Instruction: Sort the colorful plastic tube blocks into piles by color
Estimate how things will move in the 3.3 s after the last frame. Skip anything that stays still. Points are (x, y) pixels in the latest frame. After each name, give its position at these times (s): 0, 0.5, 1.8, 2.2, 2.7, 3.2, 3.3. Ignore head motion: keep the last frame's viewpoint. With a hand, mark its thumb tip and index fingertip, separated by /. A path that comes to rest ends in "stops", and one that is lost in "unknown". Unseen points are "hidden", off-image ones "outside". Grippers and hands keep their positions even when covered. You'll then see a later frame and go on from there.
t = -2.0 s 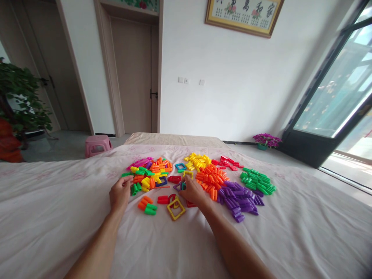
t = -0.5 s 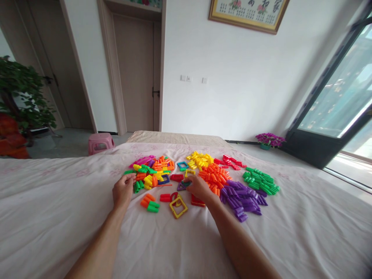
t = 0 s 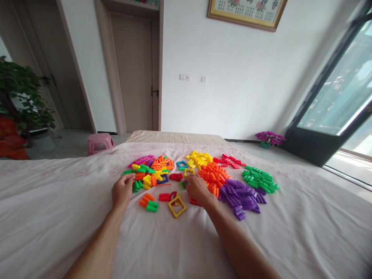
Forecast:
yellow and red square tile: (177, 206) (172, 208) (173, 209) (170, 215) (197, 195) (191, 191) (189, 189)
right hand: (189, 185)/(184, 183) (171, 216)/(169, 204) (187, 198)/(176, 193) (175, 223)/(169, 209) (198, 202)/(199, 192) (192, 202)/(190, 190) (190, 200)/(187, 185)

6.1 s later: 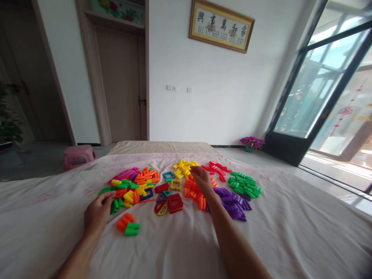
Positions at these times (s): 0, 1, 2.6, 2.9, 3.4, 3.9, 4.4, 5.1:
yellow tube block: hidden hidden hidden hidden hidden (127, 203) (138, 215) (138, 215)
red tube block: hidden hidden hidden hidden hidden (157, 175) (213, 165) hidden
left hand: (112, 196)/(114, 194) (113, 196)/(116, 194) (113, 196)/(117, 194) (113, 195)/(117, 194) (124, 193)/(125, 187) (125, 194)/(125, 190) (107, 191)/(111, 187) (109, 196)/(111, 190)
right hand: (192, 174)/(189, 169) (133, 228)/(128, 220) (158, 182)/(154, 182) unknown

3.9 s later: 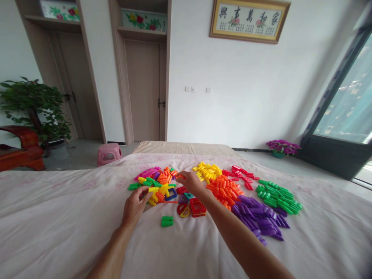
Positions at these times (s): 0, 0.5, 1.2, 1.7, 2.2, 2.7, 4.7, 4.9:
yellow tube block: (152, 201) (163, 214) stops
red tube block: (180, 177) (237, 170) hidden hidden hidden hidden hidden hidden
orange tube block: hidden hidden (176, 175) (174, 176) (205, 175) hidden hidden hidden
left hand: (151, 192)/(150, 188) (136, 187)/(139, 184) (137, 192)/(138, 186) (138, 192)/(140, 187) (138, 192)/(140, 189) stops
right hand: (178, 180)/(178, 180) (239, 173)/(239, 172) (183, 174)/(177, 168) (176, 179)/(176, 177) (205, 176)/(205, 177) (203, 182)/(198, 177) unknown

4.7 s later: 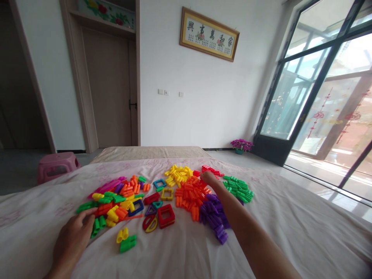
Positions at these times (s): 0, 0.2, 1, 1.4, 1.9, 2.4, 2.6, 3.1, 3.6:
yellow tube block: (123, 235) (123, 235) (123, 235) (123, 235) (123, 235) (123, 235) (123, 235) (120, 234) (164, 182)
orange tube block: (121, 213) (121, 213) (121, 213) (121, 213) (121, 209) (187, 180) hidden hidden hidden

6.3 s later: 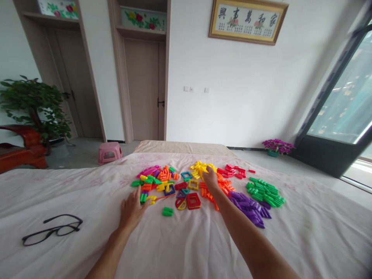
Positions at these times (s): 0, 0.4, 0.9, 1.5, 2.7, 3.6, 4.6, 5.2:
left hand: (147, 197)/(141, 186) (154, 197)/(145, 183) (142, 202)/(136, 192) (131, 200)/(130, 193) stops
right hand: (201, 172)/(200, 169) (186, 200)/(183, 200) (185, 204)/(182, 199) (152, 201)/(154, 193) (153, 202)/(152, 196) (181, 179)/(178, 177) (186, 176)/(185, 173) (166, 192)/(167, 187)

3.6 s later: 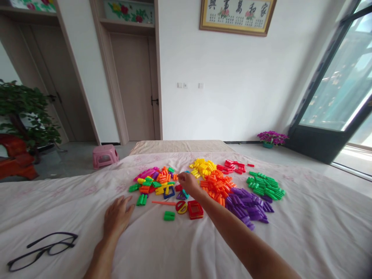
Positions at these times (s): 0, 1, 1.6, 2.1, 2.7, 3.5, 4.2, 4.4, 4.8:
yellow tube block: hidden hidden hidden hidden (165, 190) (198, 167) hidden hidden hidden
orange tube block: hidden hidden hidden hidden hidden (175, 177) (174, 178) (179, 178) (215, 173)
right hand: (181, 180)/(178, 178) (186, 176)/(184, 173) (166, 195)/(167, 190) (169, 194)/(169, 192) (166, 194)/(166, 191) (197, 169)/(197, 165) (175, 182)/(173, 179) (178, 180)/(177, 175) (212, 174)/(213, 167)

